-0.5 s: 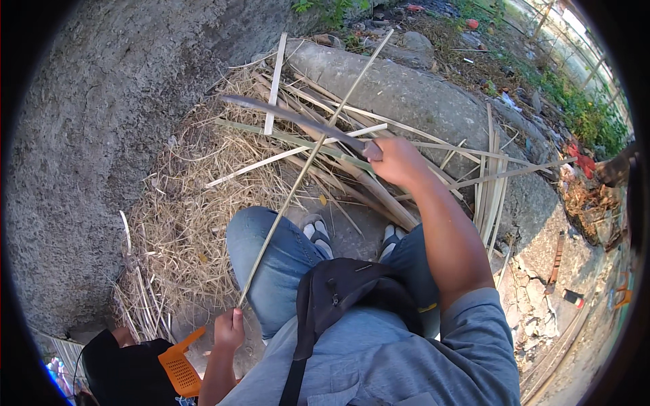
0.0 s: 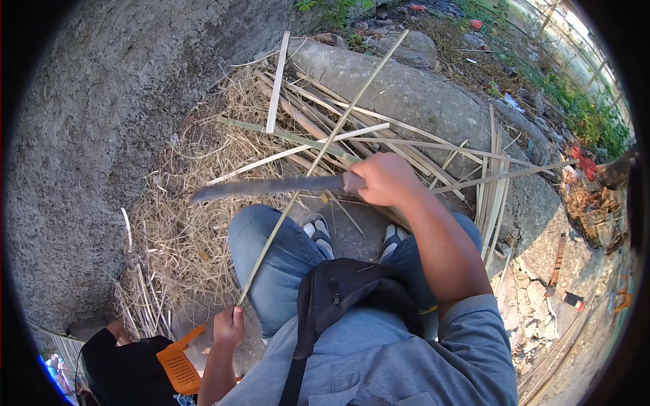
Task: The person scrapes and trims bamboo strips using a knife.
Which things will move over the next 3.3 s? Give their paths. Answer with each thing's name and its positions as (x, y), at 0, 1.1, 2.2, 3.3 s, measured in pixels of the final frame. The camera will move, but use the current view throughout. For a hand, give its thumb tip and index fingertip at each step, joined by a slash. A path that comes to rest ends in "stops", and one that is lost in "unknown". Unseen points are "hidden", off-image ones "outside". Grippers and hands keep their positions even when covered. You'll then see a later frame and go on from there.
long machete knife: (279, 185) (308, 129) (305, 127) (280, 162)
right hand: (363, 183)/(366, 176) (369, 170)/(384, 162) (371, 167)/(377, 164) (359, 183)/(362, 180)

